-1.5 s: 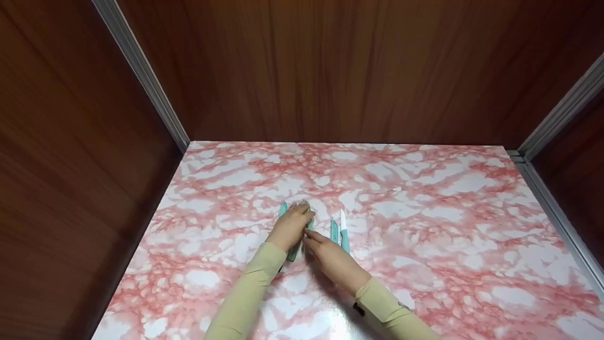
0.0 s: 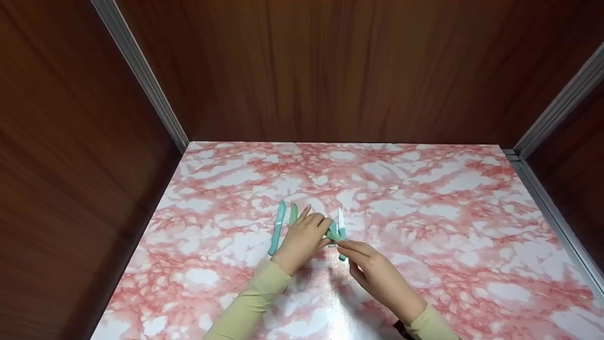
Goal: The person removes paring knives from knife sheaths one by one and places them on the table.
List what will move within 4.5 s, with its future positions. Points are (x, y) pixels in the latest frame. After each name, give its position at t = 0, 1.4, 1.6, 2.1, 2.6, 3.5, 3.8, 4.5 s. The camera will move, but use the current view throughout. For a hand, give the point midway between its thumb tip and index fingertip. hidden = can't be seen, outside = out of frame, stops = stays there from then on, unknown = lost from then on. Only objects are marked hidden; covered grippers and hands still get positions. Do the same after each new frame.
green paring knife with white blade: (336, 239) (358, 246) (359, 246) (364, 249) (366, 252) (371, 252) stops
green knife sheath: (325, 230) (349, 245) (350, 245) (355, 250) (360, 253) stops
left hand: (335, 230) (356, 245) (358, 245) (362, 248) (367, 250) stops
right hand: (347, 251) (384, 249) (382, 246) (376, 248) (374, 248) (380, 248) stops

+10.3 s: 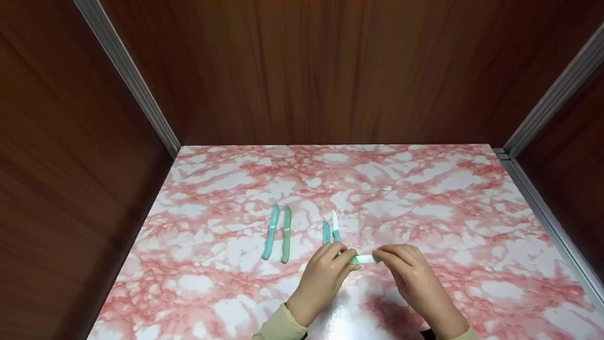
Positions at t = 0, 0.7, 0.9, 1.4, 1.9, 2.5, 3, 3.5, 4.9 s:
green paring knife with white blade: (375, 259) (377, 258) (377, 259) (386, 256) (389, 255) (388, 256) (387, 258) (386, 259) (382, 258)
green knife sheath: (352, 260) (351, 259) (350, 260) (346, 258) (346, 257) (343, 254) (338, 253) (337, 255) (342, 257)
left hand: (363, 257) (361, 257) (361, 257) (356, 256) (355, 256) (350, 251) (344, 249) (346, 251) (351, 247)
right hand: (382, 255) (384, 254) (385, 255) (395, 252) (398, 251) (397, 255) (393, 257) (389, 256) (381, 256)

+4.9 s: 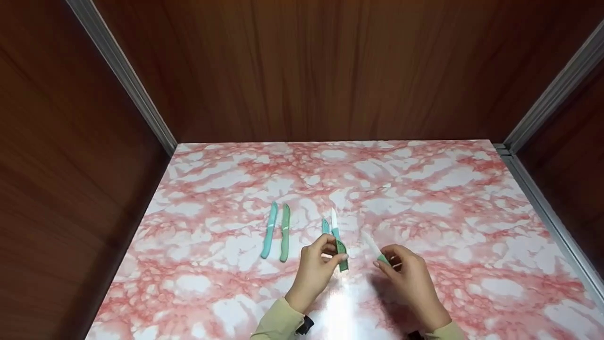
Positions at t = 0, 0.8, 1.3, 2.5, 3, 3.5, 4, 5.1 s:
green paring knife with white blade: (381, 257) (374, 256) (369, 253) (361, 241) stops
green knife sheath: (342, 256) (342, 253) (345, 247) (347, 236) stops
left hand: (350, 246) (348, 240) (350, 234) (352, 226) stops
right hand: (381, 255) (376, 249) (370, 243) (365, 231) (363, 229) stops

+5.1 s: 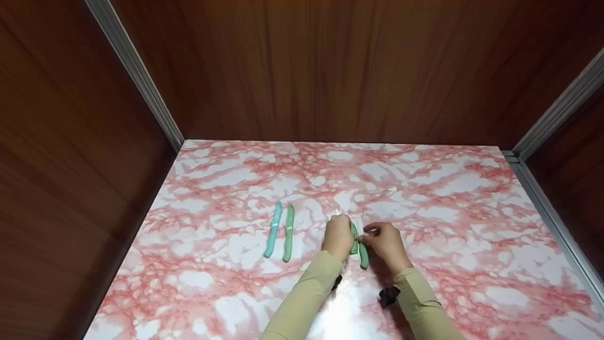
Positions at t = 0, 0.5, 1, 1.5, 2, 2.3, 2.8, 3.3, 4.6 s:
left hand: (354, 228) (354, 229) (352, 223) (349, 224) (349, 228) (345, 228) (338, 230) (305, 219) (296, 218)
right hand: (366, 230) (367, 232) (371, 229) (377, 227) (375, 228) (366, 229) (348, 234) (325, 244) (285, 256)

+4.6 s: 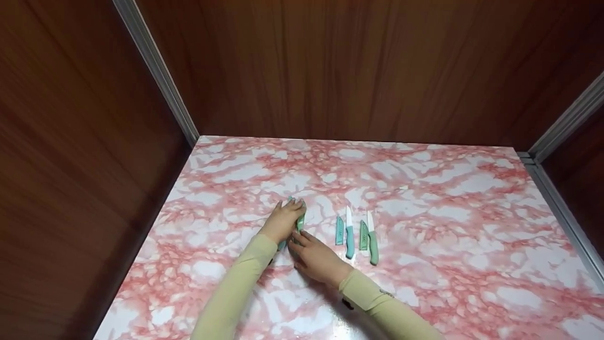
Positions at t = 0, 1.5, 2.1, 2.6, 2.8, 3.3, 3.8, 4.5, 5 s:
green paring knife in sheath: (300, 227) (299, 227) (299, 227) (301, 225) (303, 226) (307, 223) (316, 220) (328, 225) (337, 233)
left hand: (307, 213) (309, 214) (310, 216) (311, 216) (311, 216) (314, 214) (321, 212) (331, 219) (337, 227)
right hand: (296, 250) (301, 247) (301, 240) (305, 238) (307, 238) (313, 237) (322, 237) (343, 246) (357, 256)

